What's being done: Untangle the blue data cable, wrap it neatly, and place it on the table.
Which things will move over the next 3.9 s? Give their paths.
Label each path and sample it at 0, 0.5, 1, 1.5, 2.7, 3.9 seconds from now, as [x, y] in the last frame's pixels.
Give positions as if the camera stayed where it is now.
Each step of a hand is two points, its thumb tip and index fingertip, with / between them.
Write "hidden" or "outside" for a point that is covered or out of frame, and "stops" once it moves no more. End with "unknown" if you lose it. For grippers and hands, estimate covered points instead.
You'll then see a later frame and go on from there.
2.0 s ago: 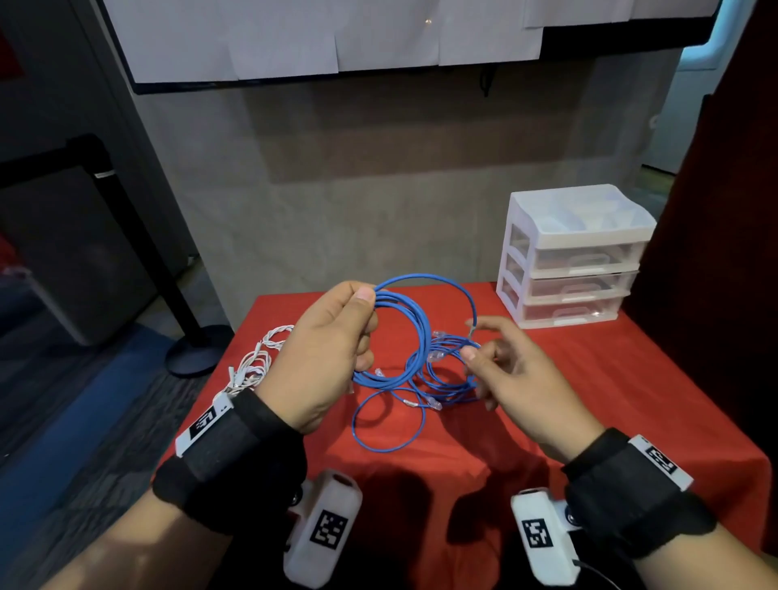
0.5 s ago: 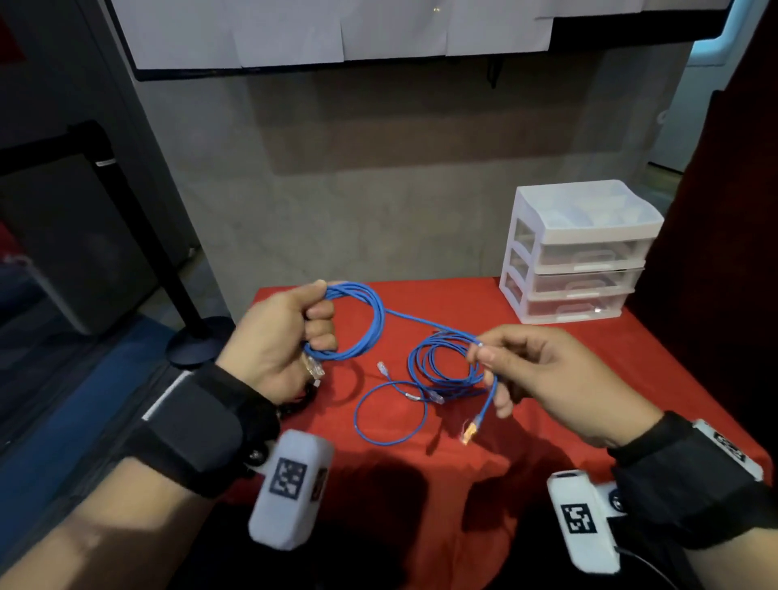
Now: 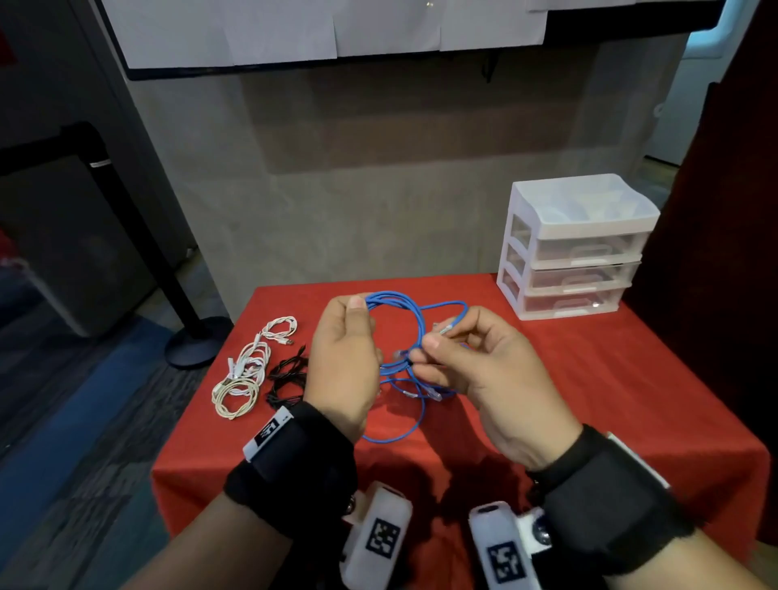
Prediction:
small blue network cable coil: [395, 328] [406, 328] [445, 390] [448, 423] [425, 389] [332, 359]
left hand: [355, 298]/[374, 318] [368, 298]/[371, 317] [441, 340]/[464, 353] [471, 405]/[462, 310] [395, 336]/[410, 347] [315, 358]/[308, 358]
right hand: [424, 343]/[443, 339] [412, 341]/[415, 332] [449, 352]/[461, 357] [438, 381]/[444, 381] [407, 378]/[423, 342] [411, 431]/[408, 418]

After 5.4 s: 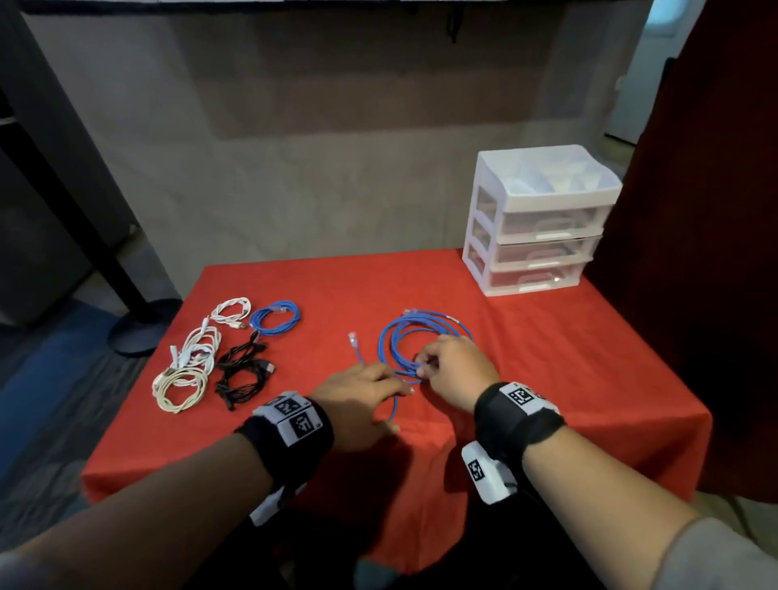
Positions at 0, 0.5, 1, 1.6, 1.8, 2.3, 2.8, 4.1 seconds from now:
blue network cable with clear plugs: [419, 341] [496, 230] [480, 246] [441, 297] [415, 314] [395, 356] [384, 350] [408, 348]
thin blue network cable: [395, 365] [427, 314] [423, 258] [375, 301] [377, 313] stops
left hand: [397, 428]/[408, 390] [389, 348]/[391, 318] [384, 235]/[372, 198] [336, 306]/[338, 328] [365, 315]/[363, 338] [376, 304]/[386, 307] [311, 315]/[318, 323] [343, 249]/[359, 253]
right hand: [423, 367]/[418, 366] [535, 221]/[531, 228] [510, 260]/[504, 259] [493, 278]/[486, 279] [475, 292]/[466, 292] [445, 352]/[440, 351] [496, 312]/[493, 313] [435, 297]/[433, 317]

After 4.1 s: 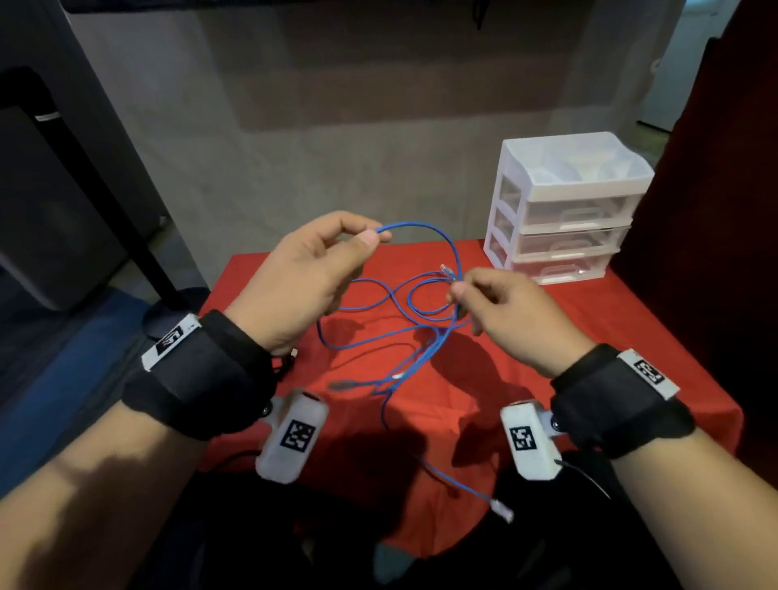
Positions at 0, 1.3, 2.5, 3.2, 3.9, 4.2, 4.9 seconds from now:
blue network cable with clear plugs: [432, 328] [360, 264] [423, 372] [429, 400] [363, 327] [322, 312] [429, 377]
left hand: [368, 234]/[383, 239] [327, 280]/[325, 284] [398, 317]/[421, 333] [413, 302]/[421, 339] [298, 253]/[312, 278] [242, 233]/[261, 256] [406, 296]/[411, 316]
right hand: [456, 284]/[454, 304] [534, 250]/[517, 252] [471, 277]/[459, 276] [426, 311]/[414, 296] [404, 382]/[399, 389] [427, 386]/[426, 402] [438, 315]/[417, 289]

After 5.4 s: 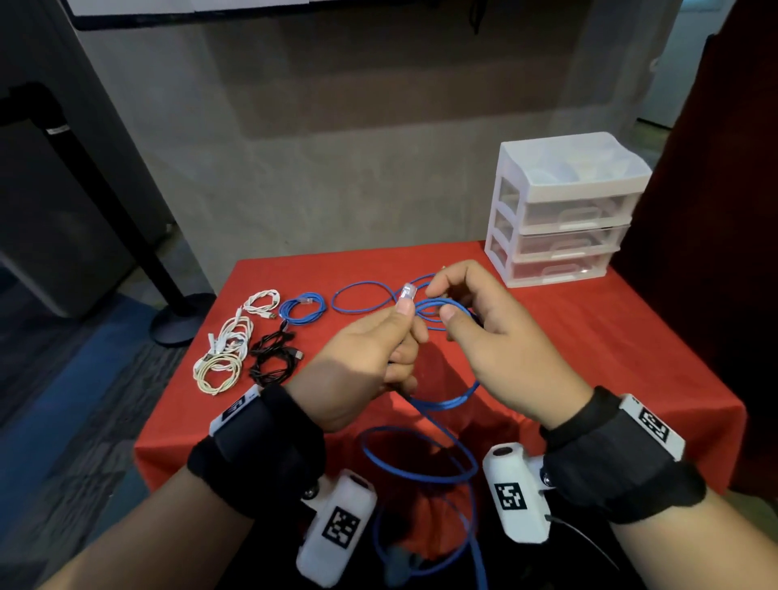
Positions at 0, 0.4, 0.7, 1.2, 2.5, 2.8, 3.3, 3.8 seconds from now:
blue network cable with clear plugs: [435, 389] [388, 325] [344, 306] [409, 339] [387, 331] [382, 340] [408, 349] [334, 327]
left hand: [404, 290]/[423, 330] [334, 255]/[355, 284] [278, 242]/[301, 271] [380, 301]/[404, 323] [339, 283]/[351, 302] [338, 295]/[356, 318] [398, 319]/[420, 328] [314, 301]/[319, 310]
right hand: [444, 306]/[431, 293] [402, 381]/[392, 411] [440, 345]/[442, 375] [408, 306]/[422, 337] [425, 339]/[421, 340] [468, 310]/[457, 306] unknown

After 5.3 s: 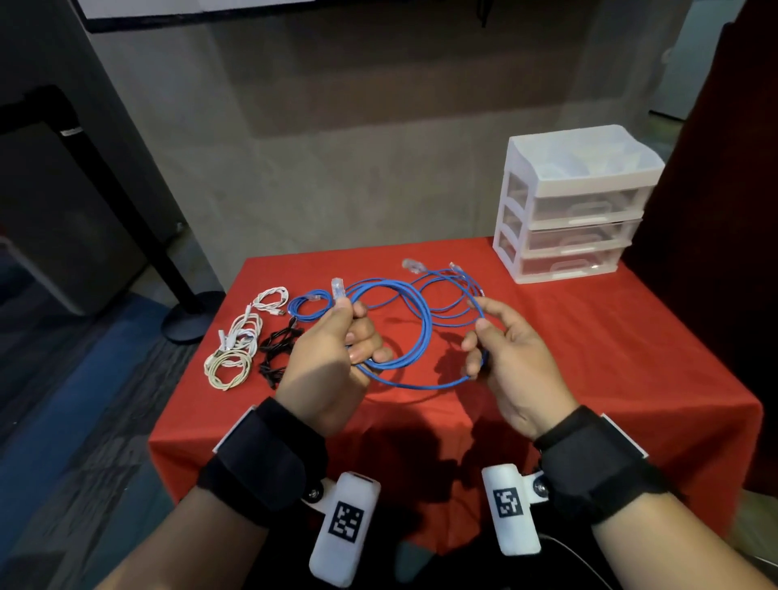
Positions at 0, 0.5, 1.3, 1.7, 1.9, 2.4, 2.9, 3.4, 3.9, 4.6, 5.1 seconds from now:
blue network cable with clear plugs: [395, 328] [413, 349] [385, 343] [409, 364] [416, 376] [419, 385] [432, 413] [411, 361] [413, 374] [409, 376] [406, 371]
left hand: [345, 293]/[360, 309] [382, 311]/[388, 330] [345, 308]/[355, 330] [378, 315]/[384, 343] [388, 324]/[397, 352] [398, 335]/[388, 358] [430, 342]/[422, 366] [374, 322]/[394, 347] [396, 331]/[396, 353] [384, 322]/[416, 347] [378, 316]/[407, 342]
right hand: [476, 322]/[465, 306] [436, 328]/[424, 322] [493, 298]/[473, 286] [449, 337]/[439, 351] [439, 309]/[420, 312] [432, 334]/[426, 332] [440, 323]/[432, 330] [476, 325]/[460, 299] [444, 337]/[421, 324] [442, 323]/[433, 317] [434, 344]/[426, 337]

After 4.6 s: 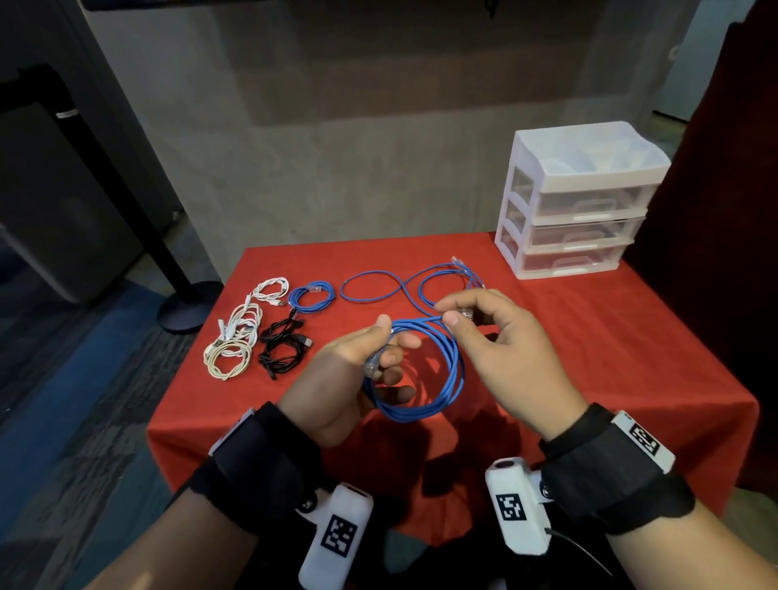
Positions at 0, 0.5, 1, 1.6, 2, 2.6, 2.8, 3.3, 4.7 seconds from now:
blue network cable with clear plugs: [415, 369] [412, 363] [425, 385] [428, 387] [431, 381] [440, 388] [443, 384] [439, 380] [291, 270]
left hand: [391, 314]/[421, 339] [384, 308]/[413, 335] [429, 334]/[428, 342] [422, 339]/[421, 342] [423, 334]/[419, 345] [419, 340]/[424, 347] [432, 338]/[436, 343] [428, 350]/[436, 352] [272, 261]/[276, 268]
right hand: [448, 316]/[440, 310] [440, 337]/[432, 329] [434, 350]/[435, 337] [443, 344]/[434, 321] [446, 337]/[441, 337] [450, 334]/[446, 344] [454, 327]/[447, 343] [453, 336]/[452, 336] [420, 330]/[429, 296]

